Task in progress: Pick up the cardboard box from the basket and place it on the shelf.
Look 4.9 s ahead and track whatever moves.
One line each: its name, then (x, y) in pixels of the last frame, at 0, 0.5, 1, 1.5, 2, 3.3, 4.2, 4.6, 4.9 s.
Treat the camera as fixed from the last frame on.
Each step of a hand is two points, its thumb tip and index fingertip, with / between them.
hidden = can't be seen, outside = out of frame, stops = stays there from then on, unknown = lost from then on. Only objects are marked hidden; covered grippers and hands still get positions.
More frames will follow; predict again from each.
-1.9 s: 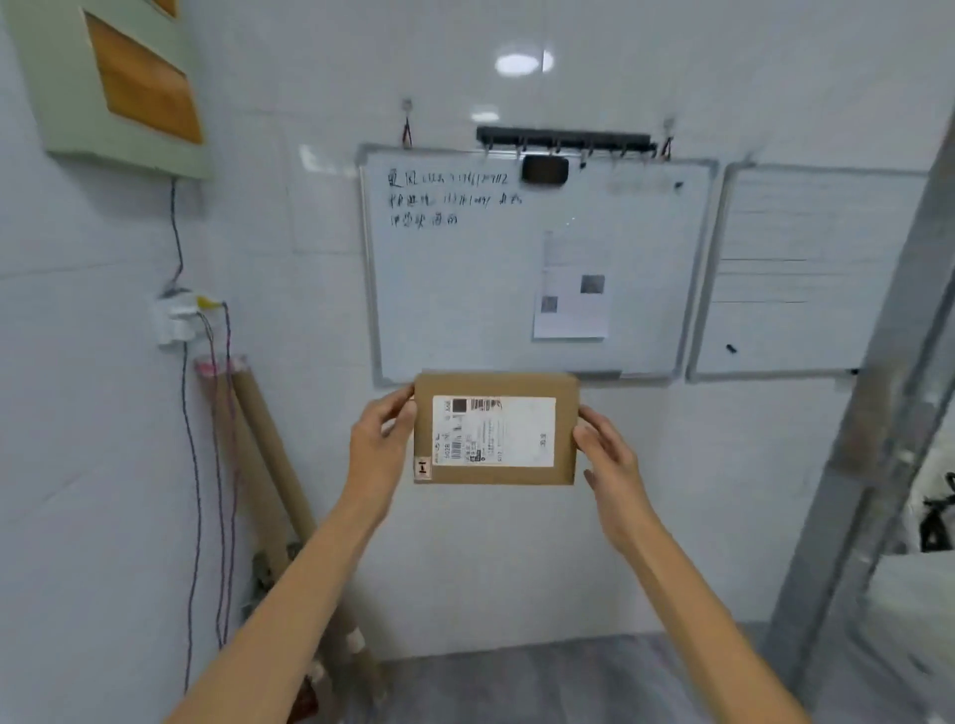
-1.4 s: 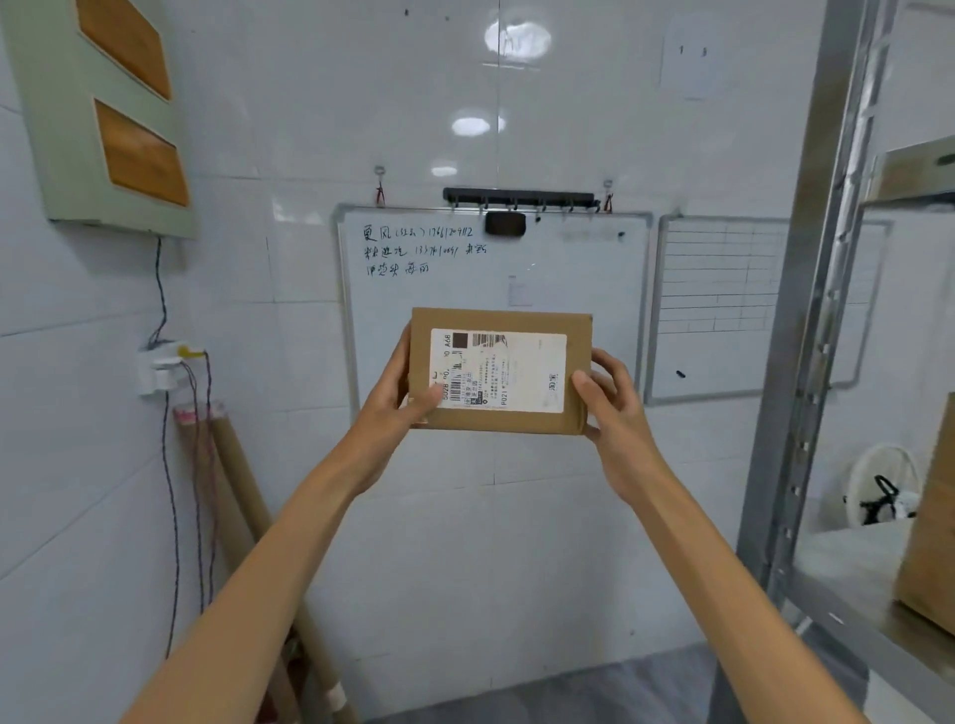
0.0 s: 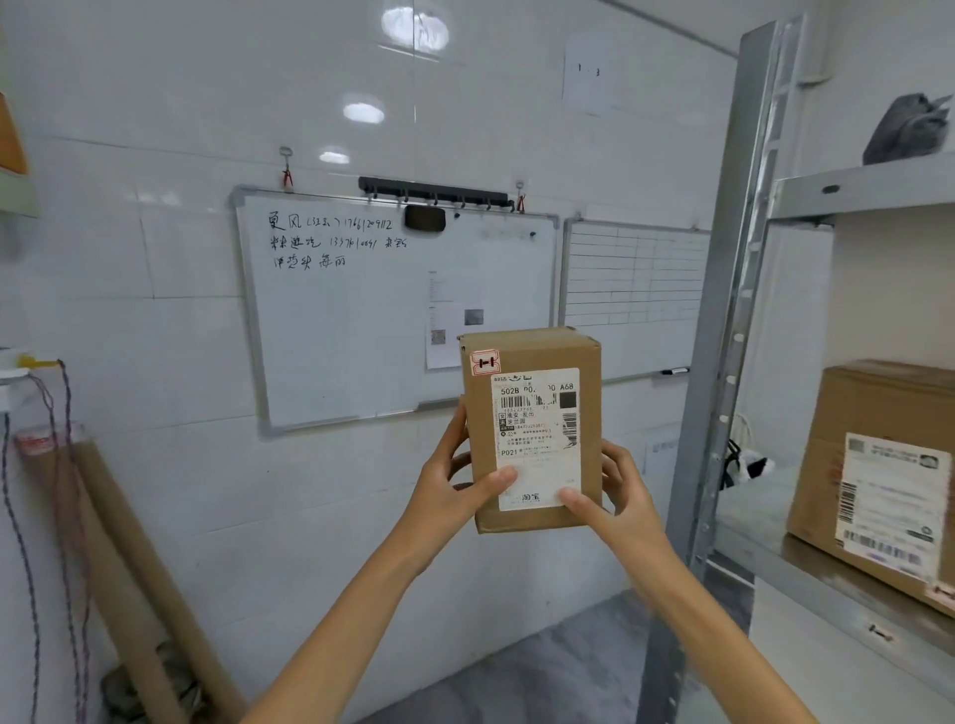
small cardboard box with white label: (533, 430) (657, 476) (904, 584) outside outside outside outside outside hidden
left hand: (517, 467)/(476, 400) (652, 515)/(581, 424) (870, 600)/(789, 482) outside/(944, 564) outside outside (922, 698)/(919, 616) outside outside
right hand: (558, 494)/(579, 440) (726, 560)/(729, 485) outside outside outside outside outside outside outside

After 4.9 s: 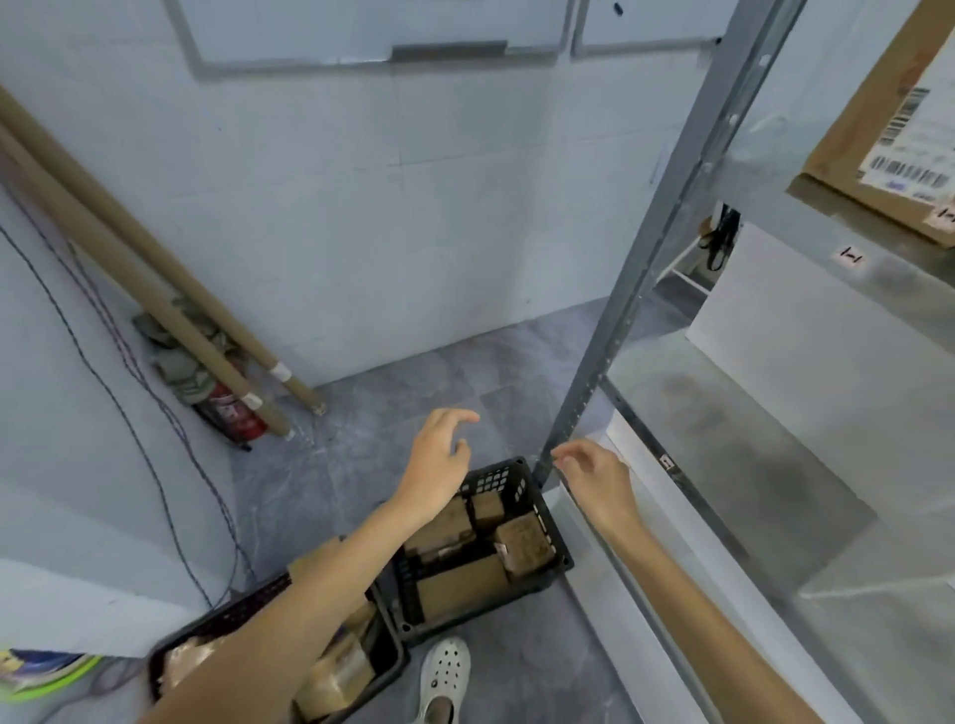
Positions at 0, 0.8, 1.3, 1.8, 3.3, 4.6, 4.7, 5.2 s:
printed cardboard box marked 7786: (524, 543) (524, 543) (518, 533) (518, 533) (512, 44) (608, 123) (650, 126) outside
left hand: (464, 434)/(483, 416) (462, 474)/(476, 464) (471, 532)/(479, 523) (464, 535)/(474, 525) (388, 35)/(370, 1) (533, 140)/(552, 119) (569, 133)/(585, 108) (926, 303)/outside
right hand: (564, 458)/(548, 455) (544, 493)/(538, 491) (500, 546)/(531, 521) (496, 553)/(523, 528) (617, 47)/(608, 59) (681, 212)/(699, 166) (724, 225)/(746, 178) outside

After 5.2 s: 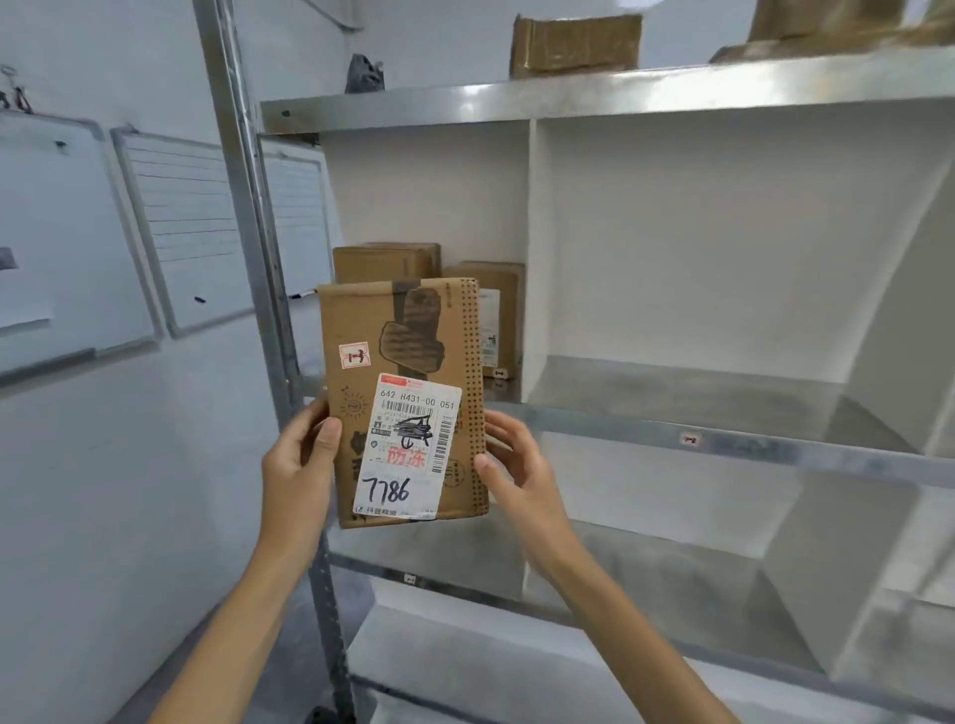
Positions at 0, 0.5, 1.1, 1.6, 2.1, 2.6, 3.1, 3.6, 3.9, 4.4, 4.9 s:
printed cardboard box marked 7786: (404, 402) (833, 512) outside outside outside outside outside outside outside hidden hidden
left hand: (336, 420)/(340, 393) (733, 523)/(721, 460) outside outside outside outside outside outside (762, 542)/(767, 485) outside outside
right hand: (476, 454)/(475, 412) (913, 607)/(943, 561) outside outside outside outside outside outside (874, 533)/(831, 517) (559, 696)/(547, 705) (371, 704)/(364, 723)

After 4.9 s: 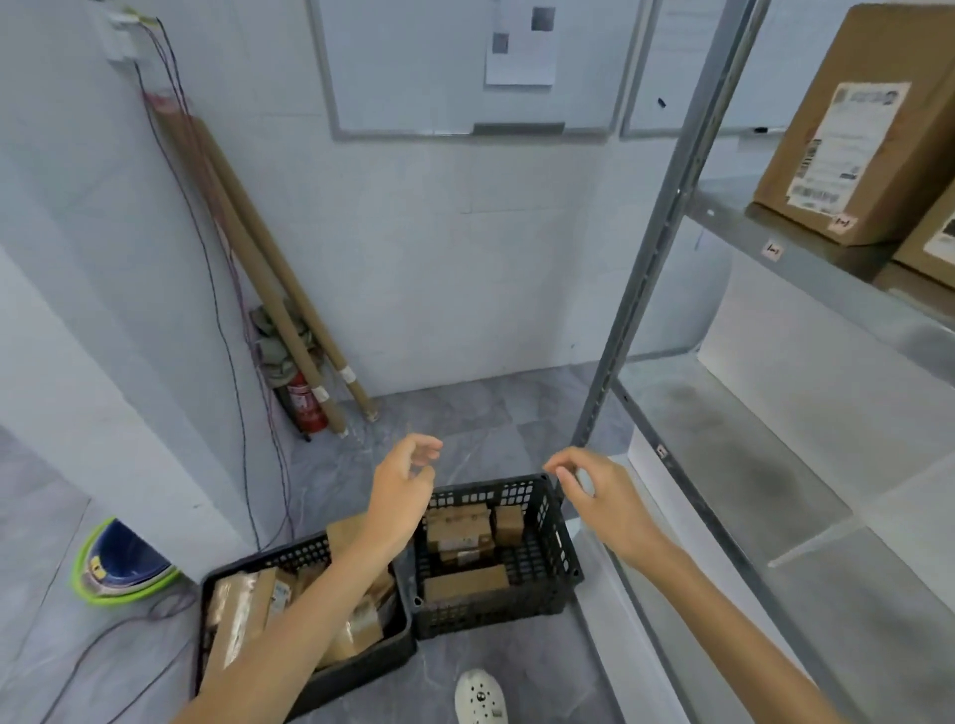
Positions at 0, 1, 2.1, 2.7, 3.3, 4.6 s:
cardboard box with purple-printed tape: (458, 525) (456, 517) (458, 289) (469, 100) (490, 108) (552, 105)
left hand: (427, 466)/(444, 448) (433, 526)/(432, 512) (394, 300)/(401, 300) (379, 93)/(392, 106) (400, 71)/(420, 79) (523, 125)/(501, 133)
right hand: (556, 472)/(543, 475) (488, 517)/(484, 515) (509, 269)/(509, 280) (554, 68)/(549, 92) (554, 83)/(565, 49) (589, 85)/(656, 73)

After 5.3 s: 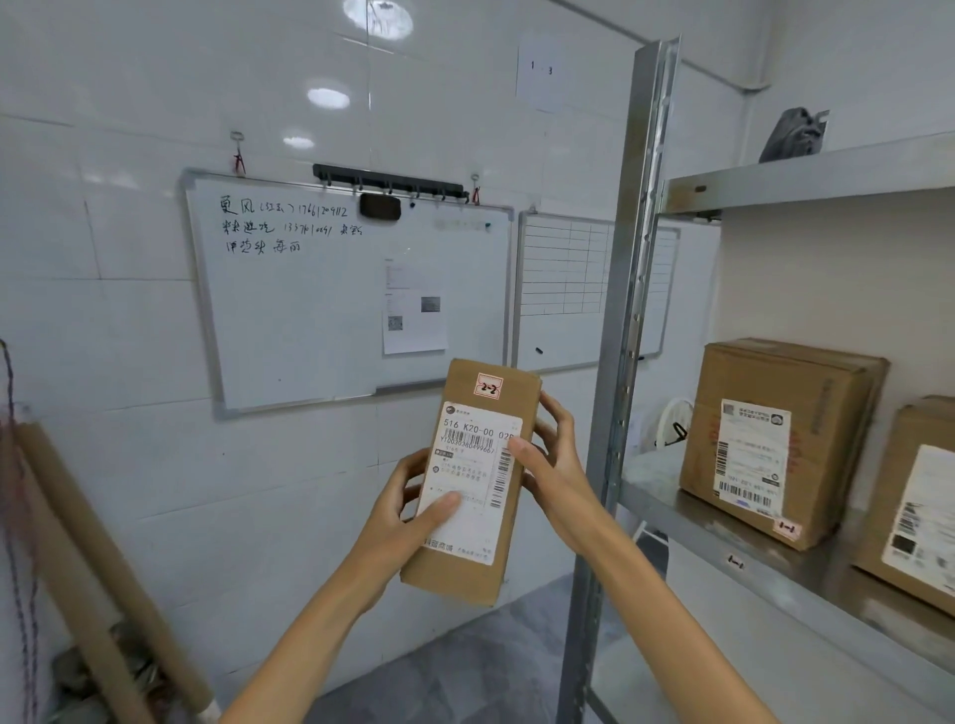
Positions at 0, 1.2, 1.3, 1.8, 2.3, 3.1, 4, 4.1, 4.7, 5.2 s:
cardboard box with purple-printed tape: (472, 481) (872, 662) outside hidden hidden outside outside outside outside outside
left hand: (463, 494)/(441, 451) (842, 702)/(798, 592) outside/(904, 651) unknown
right hand: (500, 441)/(529, 393) outside outside unknown

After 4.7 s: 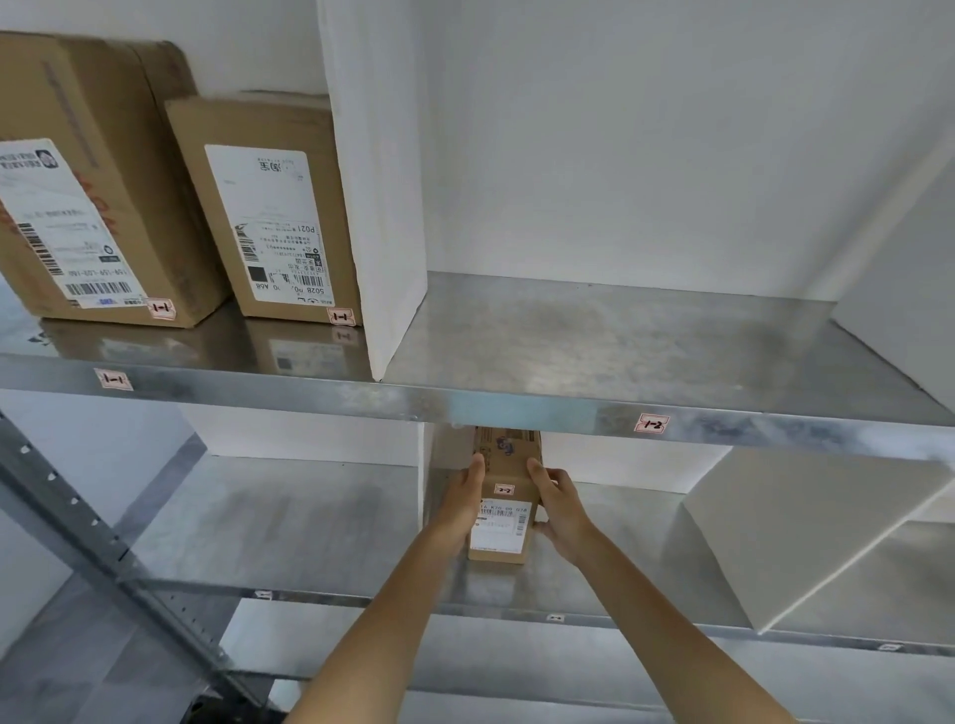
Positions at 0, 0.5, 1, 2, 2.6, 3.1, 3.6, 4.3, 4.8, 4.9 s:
left hand: (478, 453)/(502, 476) (478, 441)/(461, 442) (507, 523)/(527, 523) unknown
right hand: (527, 460)/(527, 474) (561, 444)/(559, 458) (593, 522)/(576, 521) outside outside outside outside outside outside outside

